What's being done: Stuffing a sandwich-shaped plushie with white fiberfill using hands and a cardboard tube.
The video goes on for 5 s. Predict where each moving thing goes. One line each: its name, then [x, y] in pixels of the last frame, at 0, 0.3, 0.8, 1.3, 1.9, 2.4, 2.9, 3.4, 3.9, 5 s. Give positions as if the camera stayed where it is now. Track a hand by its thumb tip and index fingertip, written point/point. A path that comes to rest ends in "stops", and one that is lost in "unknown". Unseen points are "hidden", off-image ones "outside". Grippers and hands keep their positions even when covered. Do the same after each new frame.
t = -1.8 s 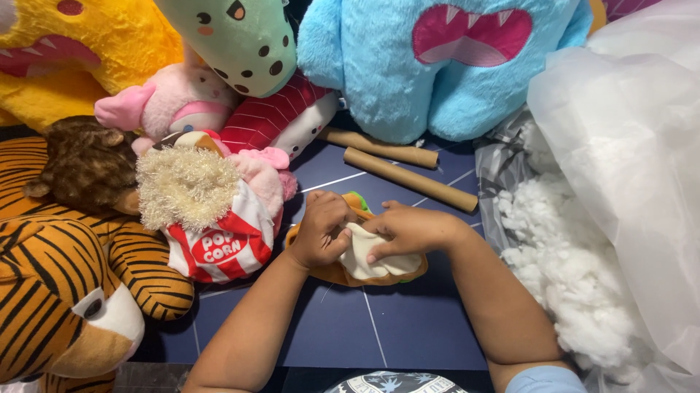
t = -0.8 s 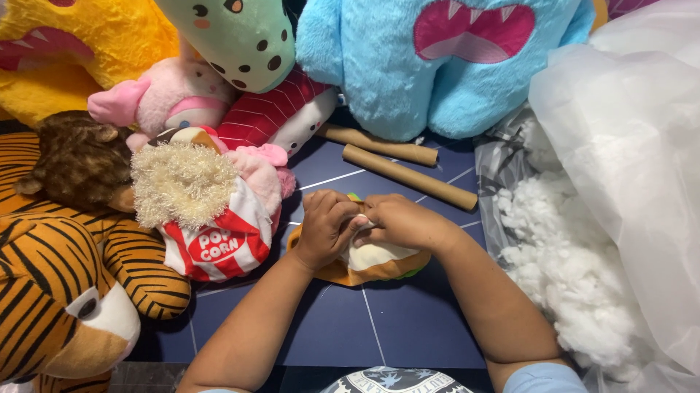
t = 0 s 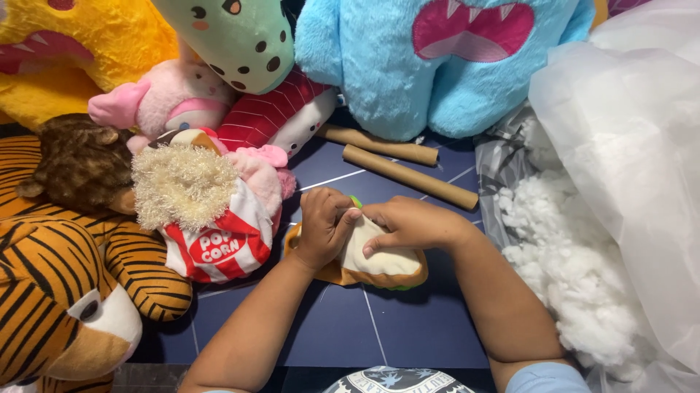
tuft of white fiberfill: hidden hidden hidden hidden [418, 180] [394, 204] [359, 193] [360, 222] [372, 208] [365, 223]
left hand: [358, 212]/[352, 207] [367, 223]/[360, 216] [364, 218]/[358, 213] [374, 226]/[362, 222] [361, 226]/[365, 223] [361, 216]/[369, 215] [354, 208]/[353, 202] [329, 186]/[340, 190] [358, 204]/[369, 194] [356, 233]/[361, 216]
right hand: [363, 252]/[368, 233] [357, 256]/[387, 245] [360, 245]/[363, 220] [508, 197]/[505, 182] [418, 178]/[413, 159] [400, 220]/[381, 201] [368, 213]/[354, 202] [381, 275]/[351, 237] [365, 223]/[364, 226] [388, 239]/[376, 243]

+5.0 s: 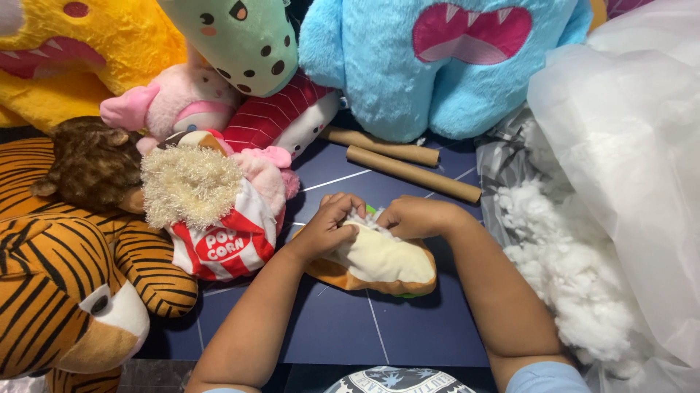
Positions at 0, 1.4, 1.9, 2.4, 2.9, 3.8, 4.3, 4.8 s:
sandwich-shaped plushie: [370, 257] [369, 256] [367, 262] [369, 255] [371, 246] [409, 198] [363, 228] [360, 220]
tuft of white fiberfill: [367, 222] [374, 219] [366, 229] [387, 229] [391, 219] hidden hidden hidden
left hand: [359, 231]/[364, 214] [367, 218]/[367, 208] [350, 257]/[361, 218] [358, 211]/[373, 204] [362, 226]/[368, 216] [353, 201]/[352, 198] [342, 189]/[359, 202] [325, 182]/[347, 185]
right hand: [390, 237]/[378, 241] [385, 224]/[378, 194] [387, 229]/[373, 227] [362, 268]/[386, 276] [378, 251]/[390, 209] [418, 224]/[422, 221] [359, 258]/[367, 272] [369, 258]/[379, 220]

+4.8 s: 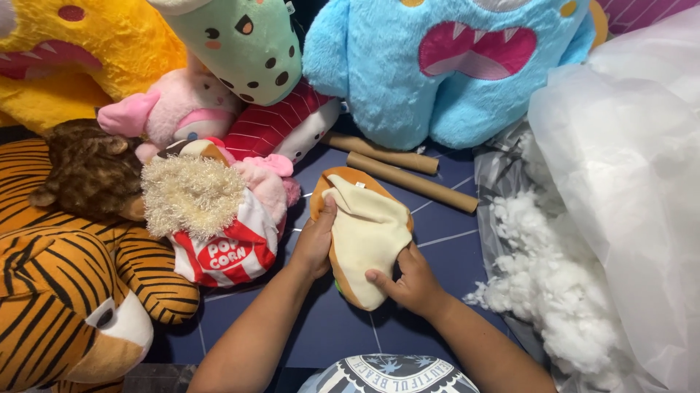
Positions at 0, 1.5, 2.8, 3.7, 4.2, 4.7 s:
tuft of white fiberfill: hidden hidden [418, 226] [386, 232] [387, 246] [378, 240]
left hand: [330, 196]/[350, 197] [325, 189]/[327, 193] [368, 252]/[370, 237] [373, 245]/[382, 220] [386, 261]/[394, 232] [368, 246]/[377, 216]
right hand: [371, 272]/[381, 233] [389, 243]/[395, 238] [432, 232]/[429, 212] [389, 247]/[388, 228] [387, 255]/[387, 233] [385, 254]/[383, 260]

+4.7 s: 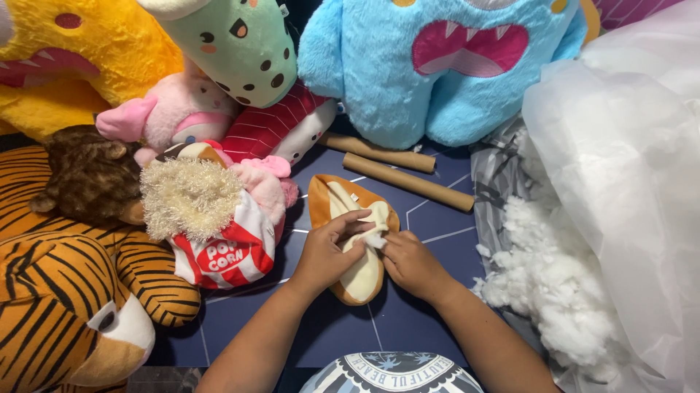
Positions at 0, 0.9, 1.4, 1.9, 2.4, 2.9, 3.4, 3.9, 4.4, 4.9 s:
tuft of white fiberfill: hidden hidden hidden hidden [452, 202] [368, 235] [373, 234] [372, 242] [386, 252] [375, 234]
left hand: [364, 244]/[372, 213] [364, 241]/[376, 228] [357, 244]/[369, 240] [361, 243]/[372, 235] [363, 238]/[370, 219] [354, 225]/[357, 220] [355, 232]/[346, 233] [359, 246]/[349, 241] [376, 253]/[378, 249] [362, 235]/[364, 226]
right hand: [382, 252]/[380, 258] [385, 233]/[383, 231] [499, 229]/[496, 199] [501, 233]/[497, 198] [461, 218]/[454, 187] [371, 261]/[367, 244] [370, 248]/[377, 214] [371, 257]/[371, 236] [374, 252]/[377, 252] [371, 247]/[369, 228]

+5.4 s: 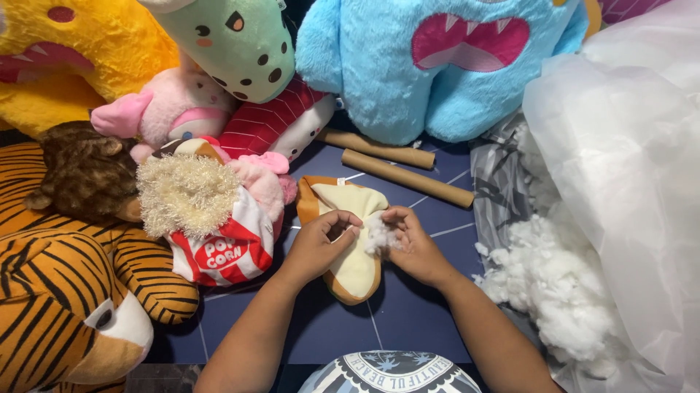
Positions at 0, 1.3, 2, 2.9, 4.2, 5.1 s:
tuft of white fiberfill: hidden hidden hidden hidden [425, 238] [368, 227]
left hand: [356, 234]/[359, 225] [356, 239]/[359, 228] [368, 244]/[369, 232] [362, 232]/[359, 210] [359, 232]/[356, 209] [354, 215]/[348, 217]
right hand: [380, 251]/[386, 214] [380, 245]/[380, 228] [375, 250]/[367, 258] [383, 249]/[377, 263] [430, 242]/[417, 235] [375, 258]/[364, 233]

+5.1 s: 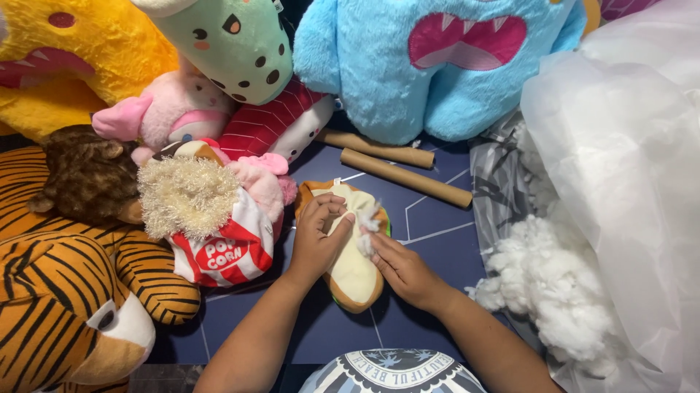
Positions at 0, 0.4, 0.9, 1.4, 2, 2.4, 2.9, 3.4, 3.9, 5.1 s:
sandwich-shaped plushie: [350, 245] [349, 248] [347, 248] [348, 247] [353, 246] [356, 248] [369, 230] [355, 240] [351, 232] [350, 235]
tuft of white fiberfill: [367, 227] [376, 255] [380, 252] [381, 256] hidden hidden hidden hidden hidden hidden
left hand: [353, 215]/[347, 217] [366, 234]/[358, 233] [361, 239]/[357, 234] [367, 238]/[361, 233] [366, 230]/[360, 228] [371, 233]/[366, 230] [346, 207]/[336, 185] [312, 201]/[318, 199] [303, 194]/[299, 193] [360, 242]/[363, 226]
right hand: [374, 258]/[363, 233] [378, 260]/[376, 269] [367, 262]/[370, 245] [385, 259]/[367, 238] [394, 244]/[382, 227] [384, 249]/[380, 243] [374, 253]/[378, 239] [365, 271]/[371, 275] [392, 247]/[380, 239] [432, 168]/[435, 164]

